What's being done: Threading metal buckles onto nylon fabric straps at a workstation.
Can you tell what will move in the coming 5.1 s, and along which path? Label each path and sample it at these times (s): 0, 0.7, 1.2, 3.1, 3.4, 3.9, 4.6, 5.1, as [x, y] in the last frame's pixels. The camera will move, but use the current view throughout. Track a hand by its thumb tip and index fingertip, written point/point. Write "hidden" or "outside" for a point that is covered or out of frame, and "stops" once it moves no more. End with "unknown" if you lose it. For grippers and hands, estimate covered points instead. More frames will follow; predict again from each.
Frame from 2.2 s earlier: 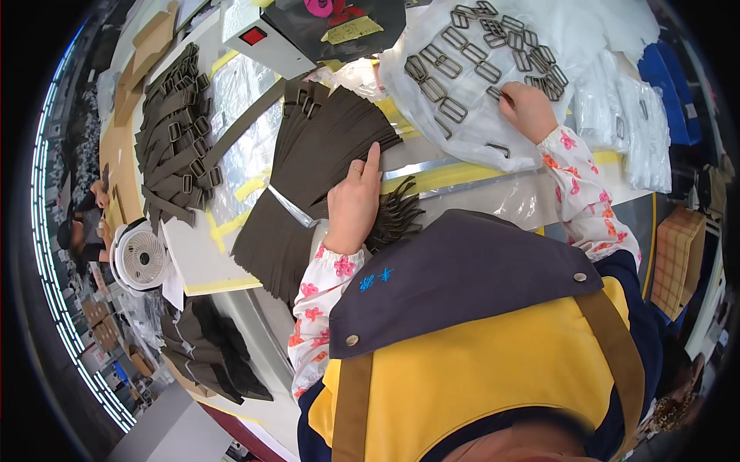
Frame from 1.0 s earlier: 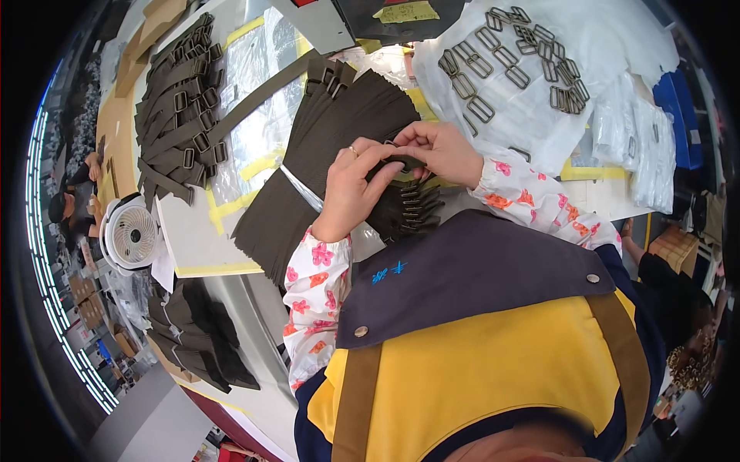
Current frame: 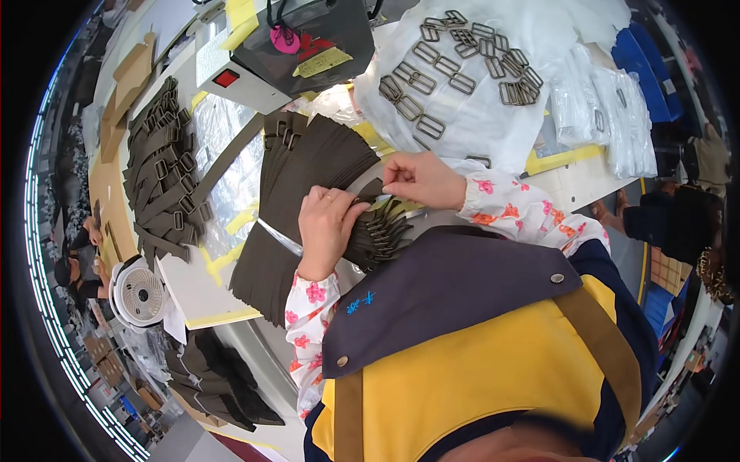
tied bundle of olive straps: [298, 208] [297, 200] [300, 160] [288, 208] [289, 206] [299, 207] stops
metal slider buckle: hidden hidden [375, 146] [338, 200] [339, 206] hidden hidden hidden
metal slider buckle: [462, 83] [462, 83] [462, 83] [462, 83] [462, 83] [462, 83] [440, 109] [423, 135]
left hand: [363, 208]/[355, 198] [353, 200]/[350, 178] [342, 181]/[339, 180] [335, 212]/[330, 213] [337, 210]/[331, 210] [379, 204]/[371, 199] [357, 208]/[362, 181] [360, 190]/[360, 184]
right hand: [387, 182]/[389, 177] [480, 67]/[482, 62] [383, 140]/[382, 135] [347, 201]/[353, 197] [349, 208]/[352, 201] [426, 131]/[427, 125] [447, 106]/[439, 102] [436, 138]/[425, 131]

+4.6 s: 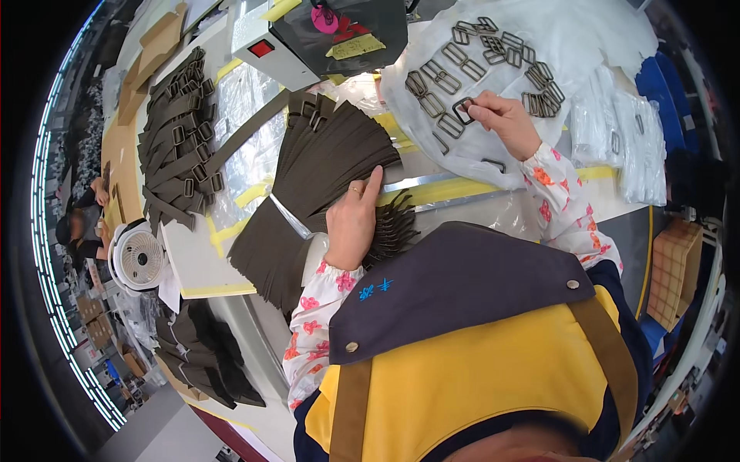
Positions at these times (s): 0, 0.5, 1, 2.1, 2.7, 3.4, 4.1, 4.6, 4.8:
tied bundle of olive straps: [312, 191] [312, 190] [309, 180] [307, 168] [306, 165] [314, 180] [314, 189] stops
metal slider buckle: [464, 111] [444, 133] hidden [342, 190] [340, 188] hidden hidden hidden hidden
metal slider buckle: hidden hidden hidden hidden hidden [535, 104] [526, 93] [499, 125] [489, 137]
left hand: [369, 197]/[378, 170] [375, 179]/[375, 173] [348, 176]/[351, 175] [336, 188]/[328, 194] [339, 182]/[332, 189] [383, 208]/[378, 203] [376, 192]/[373, 174] [378, 185]/[379, 178] [376, 180]/[377, 171]
right hand: [470, 109]/[463, 104] [456, 138]/[446, 130] [367, 167]/[365, 168] [344, 188]/[350, 189] [339, 192]/[348, 189] [414, 195]/[418, 187] [524, 98]/[534, 93] [507, 129]/[504, 117] [498, 143]/[486, 135]

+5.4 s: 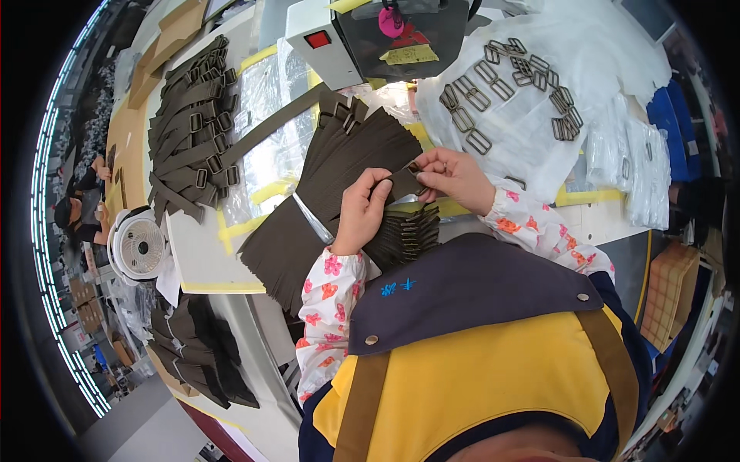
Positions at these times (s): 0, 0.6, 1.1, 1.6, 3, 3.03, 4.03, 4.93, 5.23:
tied bundle of olive straps: [333, 194] [334, 193] [332, 195] [333, 188] [337, 194] [337, 194] [334, 196] [342, 181] [336, 172]
metal slider buckle: [415, 176] [403, 184] [380, 187] [373, 196] hidden hidden hidden hidden hidden
metal slider buckle: [478, 142] [478, 142] [478, 142] [478, 142] [472, 137] [472, 138] [428, 162] [389, 186] [379, 186]
left hand: [389, 182]/[389, 178] [385, 182]/[388, 181] [391, 203]/[389, 196] [369, 204]/[362, 203] [388, 200]/[397, 173] [388, 200]/[397, 173] [399, 187]/[399, 178] [372, 185]/[376, 183] [376, 186]/[372, 179]
right hand: [425, 175]/[417, 165] [405, 182]/[403, 176] [389, 186]/[389, 179] [382, 204]/[386, 195] [476, 147]/[479, 134] [477, 146]/[480, 133] [438, 161]/[431, 145] [392, 182]/[393, 180] [379, 180]/[380, 176]

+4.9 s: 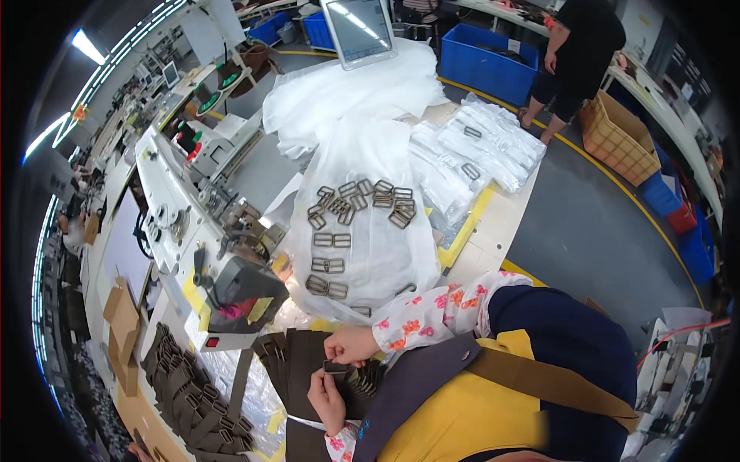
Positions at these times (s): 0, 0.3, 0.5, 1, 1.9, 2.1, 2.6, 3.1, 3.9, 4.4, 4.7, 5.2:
tied bundle of olive straps: [305, 387] [297, 385] [294, 384] [297, 388] [311, 398] [311, 398] [311, 398] [311, 398] [309, 402] [303, 402] [307, 404] [297, 397]
metal slider buckle: [335, 367] [330, 372] [329, 378] [327, 385] hidden hidden hidden hidden hidden hidden hidden hidden
metal slider buckle: [335, 266] [335, 266] [335, 266] [335, 266] [335, 260] [332, 258] [356, 274] [368, 294] [360, 325] [341, 364] [333, 378] [329, 375]
left hand: [325, 375]/[327, 372] [326, 375]/[320, 373] [324, 382]/[321, 384] [324, 386]/[323, 392] [351, 369]/[340, 359] [349, 373]/[336, 356] [351, 374]/[340, 358] [350, 375]/[340, 360] [336, 365]/[333, 360] [333, 369]/[337, 365] [314, 376]/[321, 371] [330, 379]/[326, 377]
right hand: [335, 363]/[336, 360] [328, 368]/[327, 364] [324, 373]/[324, 367] [330, 385]/[332, 378] [339, 259]/[333, 248] [339, 257]/[333, 249] [370, 268]/[360, 267] [370, 285]/[360, 276] [356, 320]/[353, 316] [340, 353]/[336, 356] [336, 369]/[330, 369] [329, 374]/[330, 371]

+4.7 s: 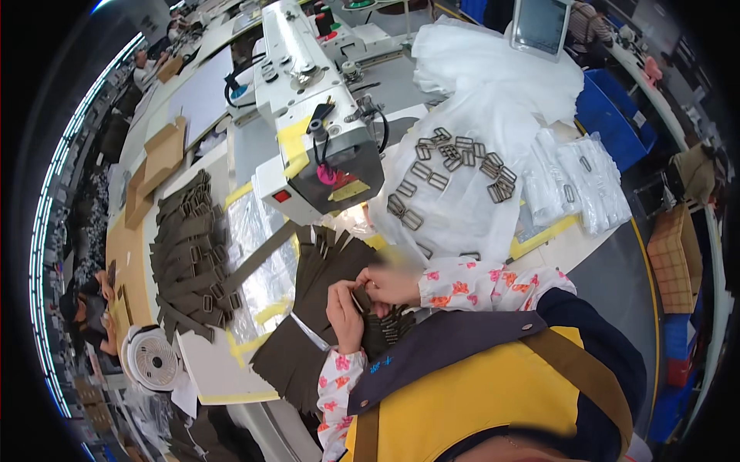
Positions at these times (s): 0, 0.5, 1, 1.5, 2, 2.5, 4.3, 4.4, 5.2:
tied bundle of olive straps: [317, 310] [311, 297] [311, 290] [318, 302] [326, 308] [326, 308] [323, 314] [323, 314] [316, 309]
metal slider buckle: [360, 297] [357, 291] [340, 306] hidden hidden hidden hidden hidden hidden
metal slider buckle: [412, 219] [412, 219] [412, 219] [412, 219] [411, 218] [420, 213] [394, 295] [393, 295] [353, 305]
left hand: [343, 285]/[352, 284] [357, 297]/[354, 293] [342, 307]/[336, 310] [370, 310]/[366, 303] [376, 301]/[375, 281] [371, 309]/[375, 283] [371, 295]/[372, 291] [373, 297]/[375, 293] [351, 315]/[346, 316]
right hand: [365, 291]/[358, 287] [356, 292]/[357, 290] [344, 302]/[350, 299] [388, 298]/[388, 291] [416, 221]/[413, 209] [428, 213]/[428, 211] [394, 286]/[393, 283] [392, 287]/[391, 285] [364, 307]/[368, 303]

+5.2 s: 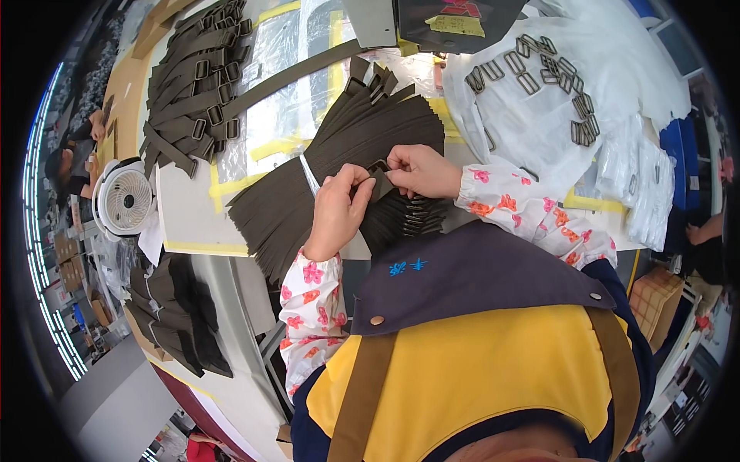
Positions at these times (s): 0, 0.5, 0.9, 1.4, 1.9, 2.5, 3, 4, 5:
tied bundle of olive straps: [330, 162] [332, 168] [334, 174] [335, 155] [336, 146] [337, 144] [341, 155] stops
metal slider buckle: hidden hidden hidden [578, 133] [578, 133] [578, 133] [572, 129] [489, 151] [422, 183]
left hand: [372, 182]/[365, 181] [400, 181]/[389, 170] [325, 223]/[322, 222] [380, 194]/[329, 190] [371, 194]/[348, 166] [409, 230]/[408, 225] [409, 182]/[422, 160] [397, 172]/[422, 157] [407, 167]/[407, 169]
right hand: [388, 178]/[394, 175] [410, 172]/[413, 166] [413, 188]/[411, 163] [395, 242]/[388, 229] [409, 133]/[406, 131] [429, 132]/[426, 127] [579, 132]/[583, 128] [487, 155]/[488, 152] [430, 172]/[423, 172]

